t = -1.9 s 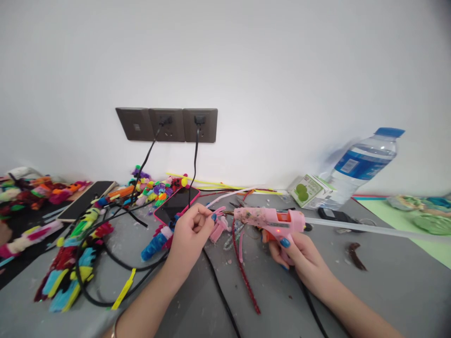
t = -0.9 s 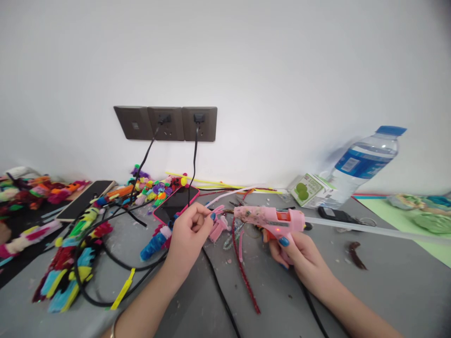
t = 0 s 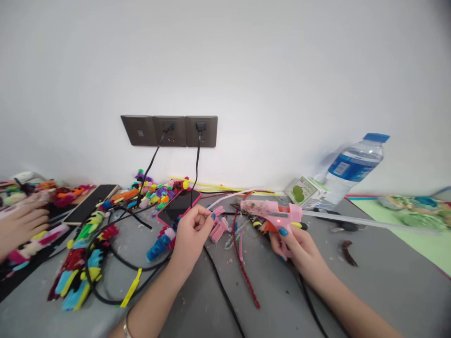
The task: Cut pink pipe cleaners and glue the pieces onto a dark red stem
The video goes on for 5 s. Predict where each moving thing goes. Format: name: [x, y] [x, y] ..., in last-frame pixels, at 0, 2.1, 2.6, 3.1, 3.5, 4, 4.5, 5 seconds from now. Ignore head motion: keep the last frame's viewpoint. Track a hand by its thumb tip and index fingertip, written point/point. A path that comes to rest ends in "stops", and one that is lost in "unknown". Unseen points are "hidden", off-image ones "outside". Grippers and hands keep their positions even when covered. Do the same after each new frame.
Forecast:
pink hot glue gun: [278, 213] hidden [440, 317] stops
yellow and black pliers: [262, 223] [262, 223] [260, 220] [295, 210] [261, 211] [250, 219] [252, 219] [254, 220]
short pink pipe cleaner piece: [218, 210] [227, 215] [224, 212] [220, 210] [217, 206] [223, 213] stops
left hand: [214, 216]/[209, 222] [219, 220]/[219, 214] [215, 217]/[216, 212] [213, 215]/[213, 211] [208, 211]/[208, 207] [213, 214]/[213, 211] stops

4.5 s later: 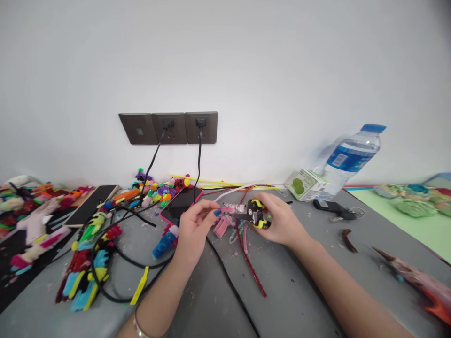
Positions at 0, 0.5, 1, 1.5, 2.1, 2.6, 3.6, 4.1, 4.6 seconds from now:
yellow and black pliers: [255, 212] [257, 213] [257, 214] [257, 214] [255, 215] [256, 215] [268, 199] [256, 212] [261, 200]
short pink pipe cleaner piece: [226, 208] [224, 208] [225, 208] [224, 209] [223, 211] [222, 209] [237, 181] [218, 199] [229, 179]
left hand: [219, 210]/[218, 208] [217, 208]/[217, 207] [218, 210]/[219, 209] [218, 210]/[217, 209] [220, 209]/[217, 208] [217, 207]/[215, 206] [216, 203]/[218, 206] [231, 216]/[229, 223] [226, 211]/[232, 218]
right hand: [254, 219]/[251, 208] [255, 219]/[253, 210] [255, 218]/[253, 210] [256, 218]/[256, 212] [256, 222]/[254, 213] [256, 222]/[254, 212] [265, 209]/[262, 201] [256, 221]/[254, 217] [258, 210]/[257, 206]

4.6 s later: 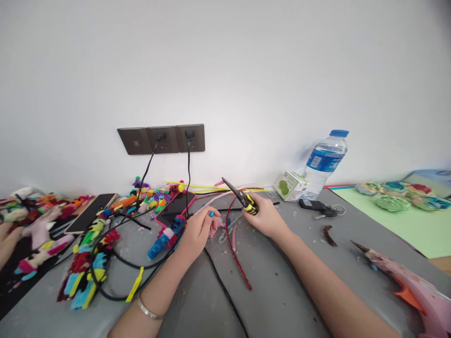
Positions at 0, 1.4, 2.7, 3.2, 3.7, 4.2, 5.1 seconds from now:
short pink pipe cleaner piece: [218, 183] [212, 194] [218, 189] [220, 188] stops
left hand: [213, 212]/[221, 219] [192, 216]/[189, 209] [193, 217]/[184, 212] [194, 219]/[186, 214] [201, 217]/[190, 211] [197, 210]/[190, 210] [200, 206]/[190, 209]

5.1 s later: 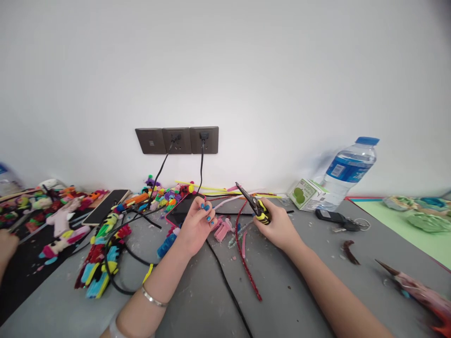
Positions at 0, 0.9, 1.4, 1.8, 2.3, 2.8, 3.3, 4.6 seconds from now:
yellow and black pliers: [258, 207] [259, 207] [251, 217] [251, 218] [251, 218] [250, 217] [253, 215] [251, 220]
short pink pipe cleaner piece: [231, 188] [233, 186] [219, 206] [219, 208] [218, 208] [217, 208] [207, 202] [216, 214]
left hand: [212, 208]/[201, 210] [211, 213]/[202, 210] [218, 209]/[218, 210] [217, 209]/[217, 214] [218, 208]/[214, 216] [218, 209]/[213, 217] [209, 204]/[200, 213] [217, 209]/[210, 220]
right hand: [256, 218]/[258, 215] [257, 217]/[258, 213] [253, 226]/[253, 222] [252, 227]/[253, 223] [253, 227]/[252, 224] [252, 227]/[248, 216] [254, 224]/[248, 209] [253, 229]/[253, 223]

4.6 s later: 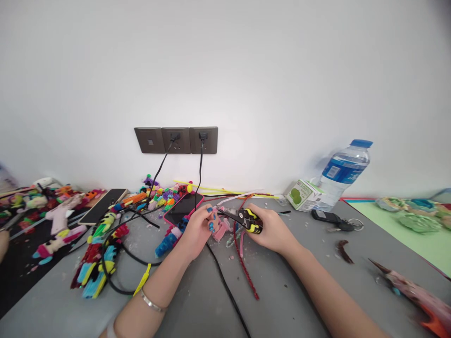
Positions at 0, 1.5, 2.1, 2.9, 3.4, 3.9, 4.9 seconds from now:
short pink pipe cleaner piece: [214, 213] [216, 207] [213, 202] [215, 205] stops
left hand: [216, 209]/[209, 219] [217, 208]/[216, 210] [211, 204]/[208, 211] [215, 206]/[211, 212] [212, 206]/[211, 210] [209, 204]/[211, 206] [214, 207]/[222, 215]

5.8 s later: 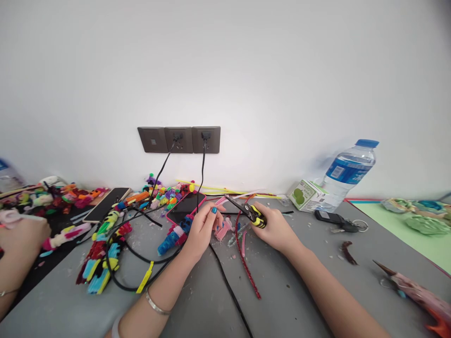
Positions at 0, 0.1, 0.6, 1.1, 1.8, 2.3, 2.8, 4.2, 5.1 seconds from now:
yellow and black pliers: [252, 214] [252, 214] [253, 215] [253, 214] [252, 216] [251, 217] [251, 217] [252, 218] [263, 199]
right hand: [254, 224]/[257, 220] [254, 224]/[257, 220] [254, 224]/[257, 220] [254, 224]/[258, 220] [254, 225]/[256, 222] [253, 226]/[255, 222] [252, 227]/[254, 223] [253, 226]/[254, 223] [261, 209]/[263, 198]

